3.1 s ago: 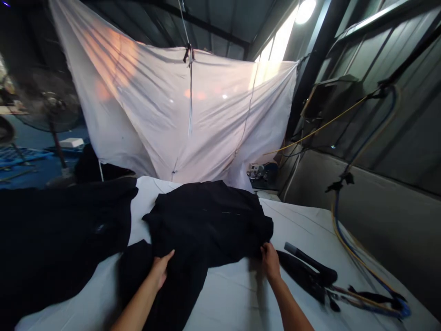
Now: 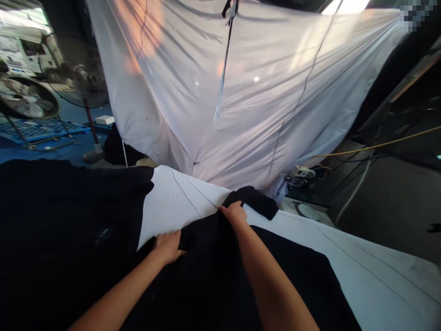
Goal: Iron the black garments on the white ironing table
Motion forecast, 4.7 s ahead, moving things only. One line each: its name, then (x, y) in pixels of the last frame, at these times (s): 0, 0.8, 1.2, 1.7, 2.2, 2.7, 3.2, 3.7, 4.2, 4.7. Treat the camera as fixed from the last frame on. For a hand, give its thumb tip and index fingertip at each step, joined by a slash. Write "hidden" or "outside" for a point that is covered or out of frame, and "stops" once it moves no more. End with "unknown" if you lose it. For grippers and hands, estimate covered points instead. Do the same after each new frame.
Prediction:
black long-sleeved shirt: (220, 280) (210, 285) (215, 312) (220, 328) (215, 324) (215, 324) outside (226, 292) stops
left hand: (182, 250)/(179, 234) (186, 242)/(191, 228) (167, 272)/(185, 248) (182, 265)/(200, 256) outside/(232, 310) outside/(210, 324) outside/(276, 324) outside/(275, 287) (284, 323)/(282, 294) (255, 281)/(254, 260)
right hand: (223, 205)/(233, 205) (218, 242)/(223, 224) (270, 301)/(251, 272) (308, 306)/(293, 291) outside/(312, 315) outside outside/(344, 330) (294, 269)/(304, 258) outside outside

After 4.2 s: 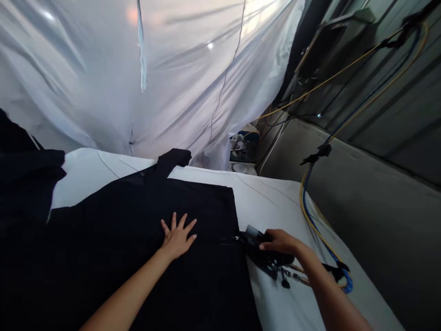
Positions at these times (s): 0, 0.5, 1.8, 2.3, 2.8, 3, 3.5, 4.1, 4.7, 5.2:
black long-sleeved shirt: (148, 253) (148, 253) (148, 253) (148, 253) (148, 253) (148, 253) (75, 229) (101, 237) (114, 259) (149, 268)
black steam iron with hoses: (263, 251) (261, 229) (226, 205) (230, 206) (223, 206) (194, 206) (188, 196) (120, 183) (173, 229) (208, 231)
left hand: (194, 235)/(197, 220) (176, 218)/(179, 205) (199, 206)/(199, 184) (190, 209)/(185, 188) (158, 204)/(162, 193) (153, 211)/(150, 191) (88, 188)/(94, 185) (62, 202)/(63, 204) (53, 220)/(65, 213) (124, 256)/(138, 228)
right hand: (260, 246)/(263, 239) (249, 218)/(257, 221) (214, 191)/(223, 195) (219, 192)/(229, 196) (207, 193)/(217, 197) (178, 195)/(190, 198) (170, 184)/(183, 189) (91, 179)/(116, 177) (150, 226)/(168, 225) (191, 229)/(208, 227)

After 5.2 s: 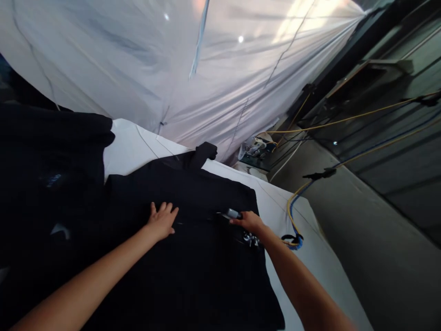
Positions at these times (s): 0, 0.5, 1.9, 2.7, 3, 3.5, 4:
black long-sleeved shirt: (176, 244) (176, 244) (176, 244) (176, 244) (176, 244) (164, 247) (159, 240)
black steam iron with hoses: (238, 226) (261, 232) (267, 227) (236, 235) (220, 231) (192, 223) (180, 219)
left hand: (174, 232)/(182, 211) (229, 278)/(224, 240) (222, 224)/(226, 222) (188, 230)/(195, 221) (176, 230)/(178, 214) (120, 200)/(123, 197) (117, 197)/(126, 195)
right hand: (231, 222)/(240, 222) (254, 229)/(259, 226) (262, 223)/(266, 224) (231, 235)/(234, 228) (210, 232)/(217, 224) (179, 221)/(189, 215) (166, 215)/(180, 211)

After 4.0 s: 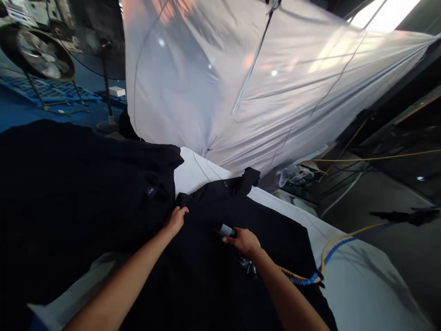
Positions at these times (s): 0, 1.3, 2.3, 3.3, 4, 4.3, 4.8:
black long-sleeved shirt: (207, 262) (207, 258) (205, 253) (212, 265) stops
black steam iron with hoses: (234, 245) (214, 226) (204, 213) (220, 218) (217, 239) (203, 229) (289, 287)
left hand: (183, 213)/(188, 212) (181, 212)/(186, 202) (181, 195)/(179, 198) (188, 221)/(183, 219) (180, 216)/(182, 214) (174, 215)/(178, 210) (228, 275)/(230, 260)
right hand: (224, 238)/(232, 237) (203, 221)/(213, 220) (193, 206)/(204, 207) (210, 213)/(219, 214) (208, 239)/(219, 236) (192, 230)/(203, 226) (283, 289)/(286, 278)

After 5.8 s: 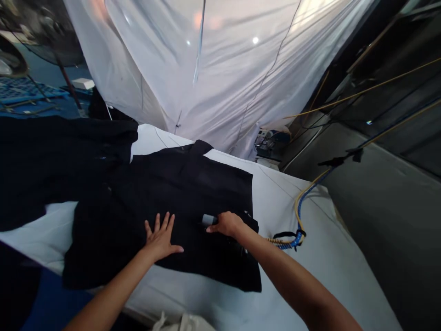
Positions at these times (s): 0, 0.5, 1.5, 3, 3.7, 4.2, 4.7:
black steam iron with hoses: (219, 228) (241, 249) (273, 278) (243, 277) (226, 255) (201, 223) (152, 201)
left hand: (182, 247)/(174, 215) (182, 239)/(172, 219) (228, 203)/(229, 203) (211, 264)/(209, 222) (160, 220)/(164, 209) (130, 205)/(138, 197) (111, 202)/(113, 198)
right hand: (209, 228)/(220, 222) (230, 239)/(239, 238) (266, 263)/(276, 268) (234, 255)/(246, 260) (215, 244)/(227, 244) (190, 211)/(200, 211) (138, 200)/(154, 198)

